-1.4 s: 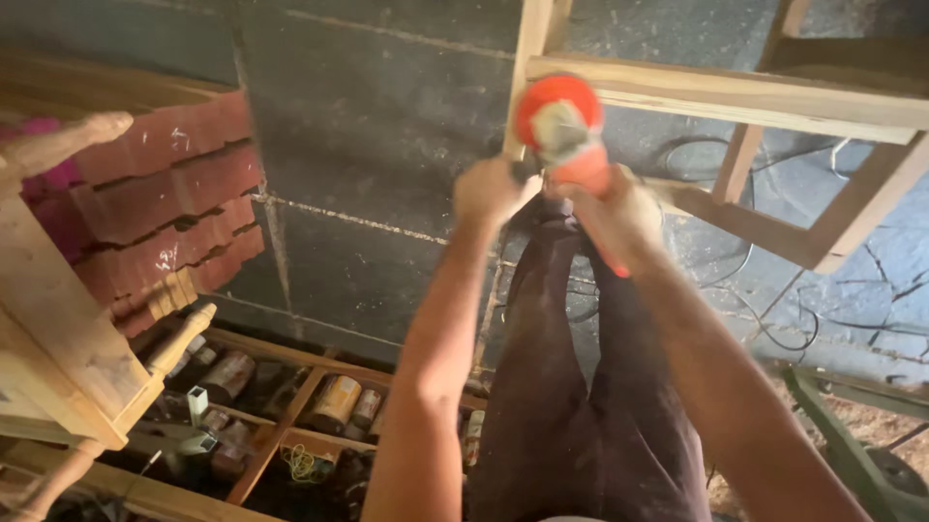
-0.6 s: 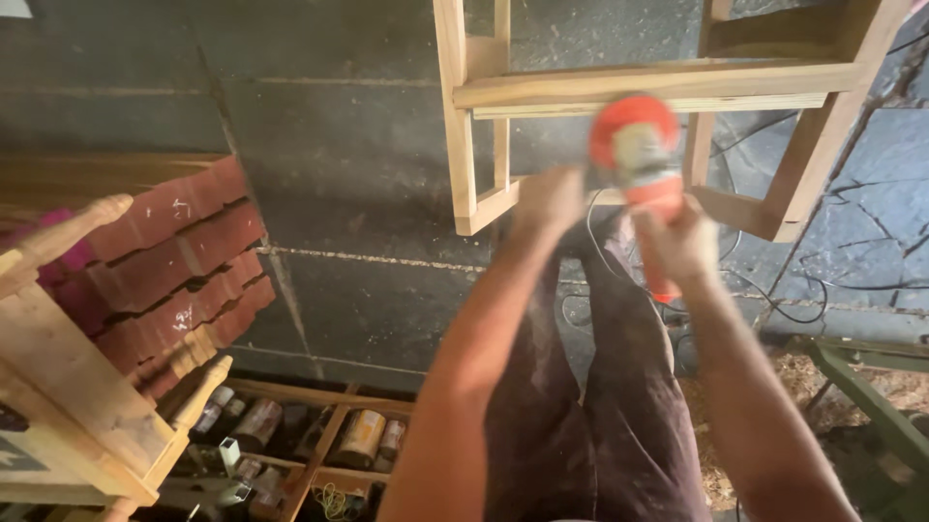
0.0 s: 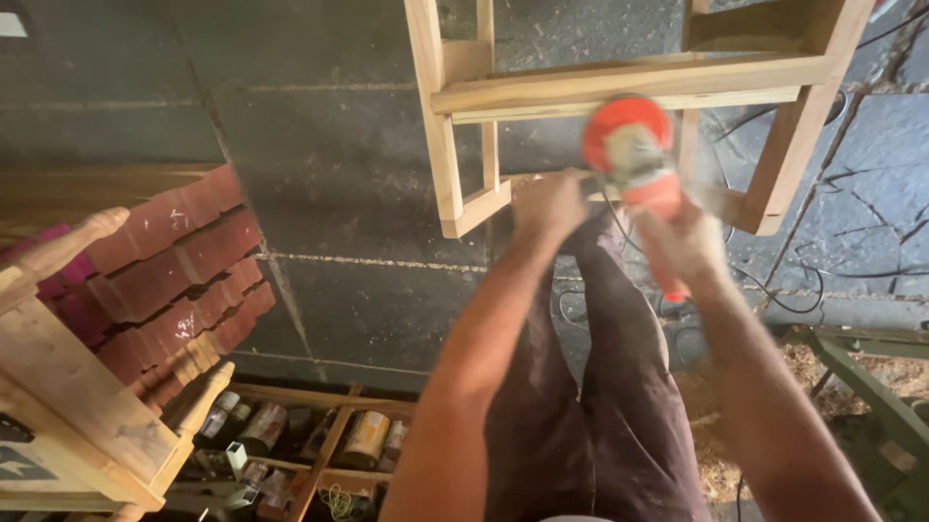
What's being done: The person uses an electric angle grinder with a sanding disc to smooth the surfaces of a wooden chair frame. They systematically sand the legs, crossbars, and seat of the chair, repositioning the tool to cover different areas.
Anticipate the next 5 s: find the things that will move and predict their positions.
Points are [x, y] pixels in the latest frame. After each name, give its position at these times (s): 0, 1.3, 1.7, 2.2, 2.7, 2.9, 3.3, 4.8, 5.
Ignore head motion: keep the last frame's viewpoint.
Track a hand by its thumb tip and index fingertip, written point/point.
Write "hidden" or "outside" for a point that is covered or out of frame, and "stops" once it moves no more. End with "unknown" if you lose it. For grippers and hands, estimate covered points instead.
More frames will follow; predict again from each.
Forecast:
orange angle grinder: [644, 174] [793, 178] [724, 134] [660, 134] [611, 137] [589, 136] [531, 141] [426, 176] [517, 171]
left hand: [588, 201]/[582, 179] [709, 151]/[716, 145] [636, 109]/[640, 99] [576, 122]/[575, 116] [527, 135]/[525, 124] [503, 141]/[502, 134] [463, 146]/[458, 141] [384, 187]/[368, 186] [461, 181]/[452, 166]
right hand: [641, 213]/[654, 201] [770, 210]/[774, 198] [710, 160]/[713, 150] [644, 168]/[656, 165] [598, 170]/[611, 165] [568, 179]/[580, 175] [517, 178]/[536, 178] [416, 213]/[453, 183] [506, 209]/[534, 200]

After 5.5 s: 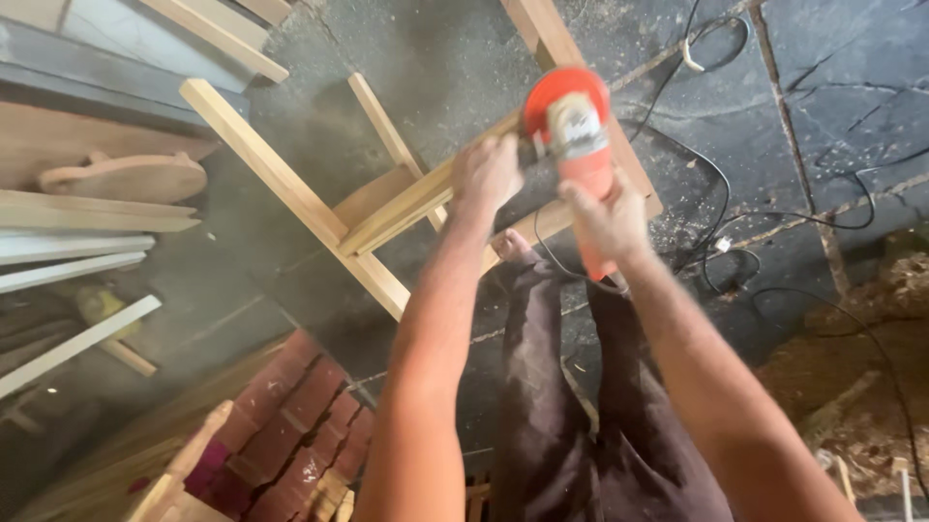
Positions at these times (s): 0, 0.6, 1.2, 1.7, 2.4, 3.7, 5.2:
orange angle grinder: [582, 151] [562, 150] [542, 156] [528, 187] [439, 261] [509, 234] [692, 313]
left hand: [508, 163]/[509, 150] [494, 172]/[490, 161] [491, 184]/[479, 175] [471, 213]/[466, 210] [406, 282]/[399, 276] [469, 259]/[463, 257] [627, 319]/[625, 310]
right hand: [568, 187]/[580, 169] [549, 188]/[573, 176] [537, 198]/[561, 182] [520, 228]/[542, 213] [426, 300]/[453, 278] [506, 272]/[528, 255] [685, 343]/[698, 329]

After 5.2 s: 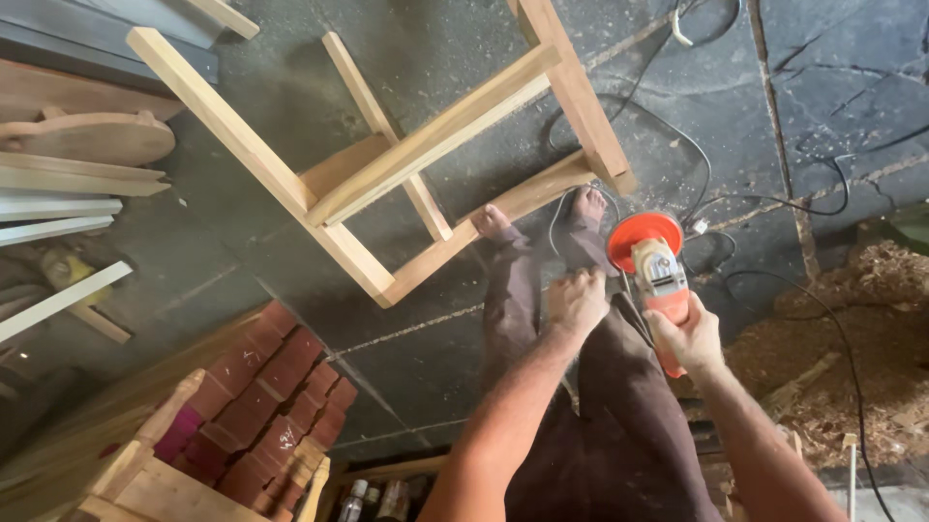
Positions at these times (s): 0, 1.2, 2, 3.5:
orange angle grinder: [660, 283] [637, 221] [652, 260] [622, 212]
left hand: [597, 288]/[595, 279] [572, 238]/[570, 226] [585, 271]/[585, 265] [559, 232]/[561, 219]
right hand: [651, 312]/[666, 299] [629, 252]/[647, 234] [645, 290]/[658, 275] [623, 246]/[638, 219]

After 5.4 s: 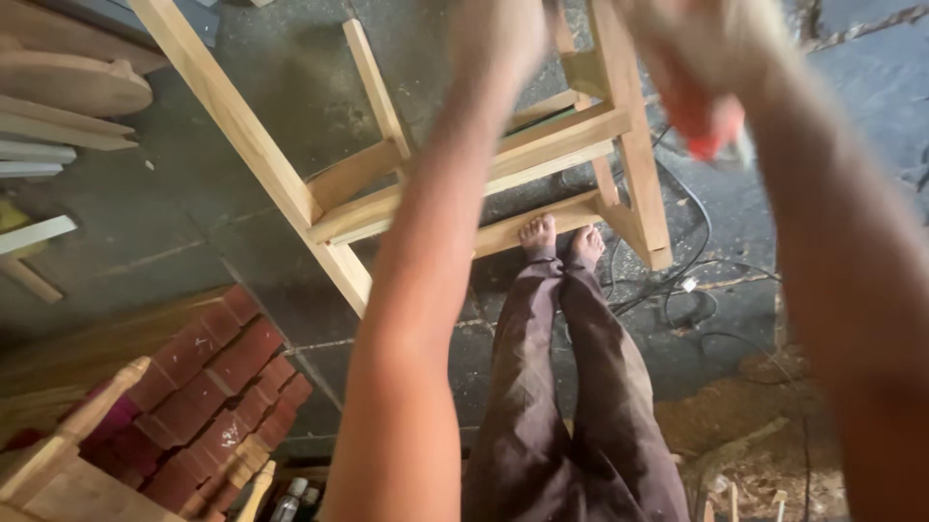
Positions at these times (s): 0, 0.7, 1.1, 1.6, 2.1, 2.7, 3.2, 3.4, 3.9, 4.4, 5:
orange angle grinder: [682, 65] [677, 353] [636, 202] [660, 297] [665, 283] [566, 212] [437, 270] [426, 273] [483, 171] [483, 323] [507, 401]
left hand: [537, 30]/[527, 30] [607, 344]/[607, 338] [560, 215]/[553, 210] [586, 287]/[592, 258] [591, 278]/[588, 264] [505, 233]/[498, 220] [420, 297]/[409, 291] [420, 300]/[410, 303] [423, 187]/[418, 184] [468, 360]/[456, 345] [522, 419]/[512, 419]
right hand: [650, 66]/[668, 29] [667, 380]/[680, 367] [628, 254]/[651, 241] [649, 329]/[670, 309] [651, 318]/[667, 301] [555, 260]/[582, 243] [440, 312]/[469, 284] [436, 313]/[463, 275] [460, 180]/[471, 153] [503, 349]/[516, 314] [504, 450]/[511, 411]

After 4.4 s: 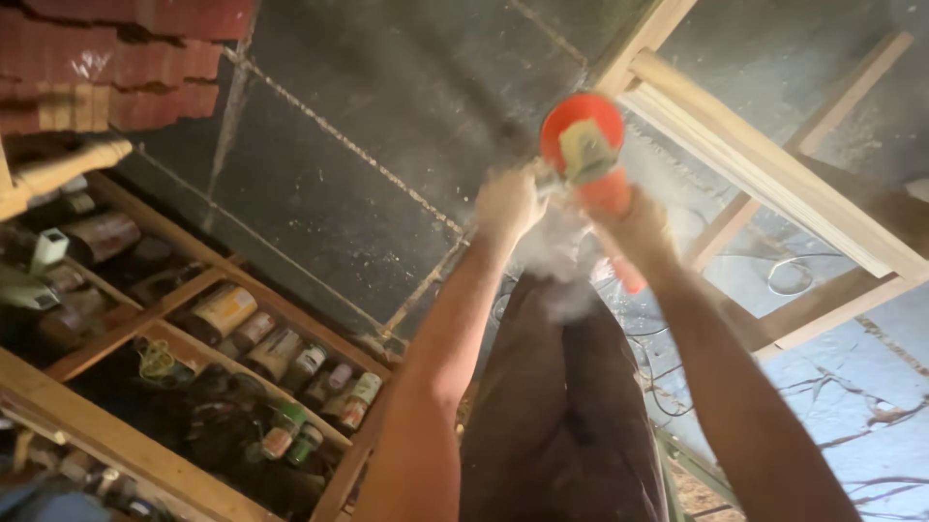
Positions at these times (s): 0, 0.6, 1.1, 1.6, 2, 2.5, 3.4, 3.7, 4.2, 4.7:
orange angle grinder: [595, 174] [527, 257] [594, 180] [570, 237] [772, 67] [869, 26] [776, 33] [634, 160] [609, 209] [681, 176]
left hand: [545, 193]/[543, 170] [502, 282]/[489, 275] [546, 206]/[534, 199] [539, 257]/[522, 256] [687, 92]/[676, 77] unknown
right hand: [588, 212]/[619, 193] [520, 296]/[543, 268] [584, 219]/[614, 204] [565, 279]/[598, 258] [762, 111]/[791, 107] outside [748, 81]/[773, 73] [626, 205]/[651, 185] [602, 244]/[636, 230] [666, 211]/[691, 210]

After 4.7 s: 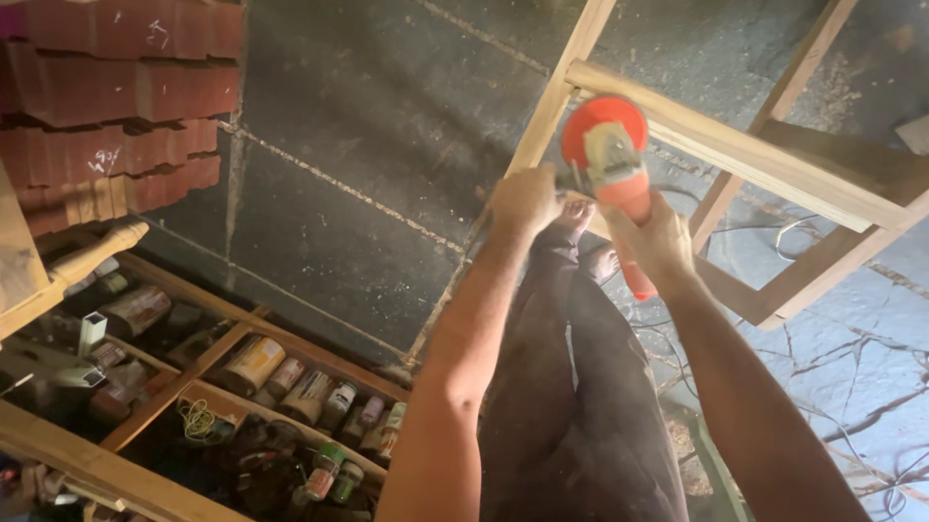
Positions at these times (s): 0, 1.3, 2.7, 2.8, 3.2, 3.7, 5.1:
orange angle grinder: [618, 177] [836, 333] [622, 476] [610, 479] [576, 464] [566, 472] [612, 436]
wooden chair frame: [729, 152] [729, 152] [632, 122] [630, 121] [630, 54] [684, 24] [675, 50]
left hand: [566, 195]/[549, 182] [770, 293]/[773, 287] [495, 130]/[491, 110] [496, 132]/[489, 115] [508, 123]/[503, 110] [552, 165]/[554, 153] [617, 222]/[624, 178]
right hand: [607, 211]/[633, 208] [780, 351]/[823, 343] [623, 480]/[616, 472] [609, 481]/[599, 475] [565, 469]/[568, 458] [570, 456]/[574, 445] [597, 444]/[602, 430]

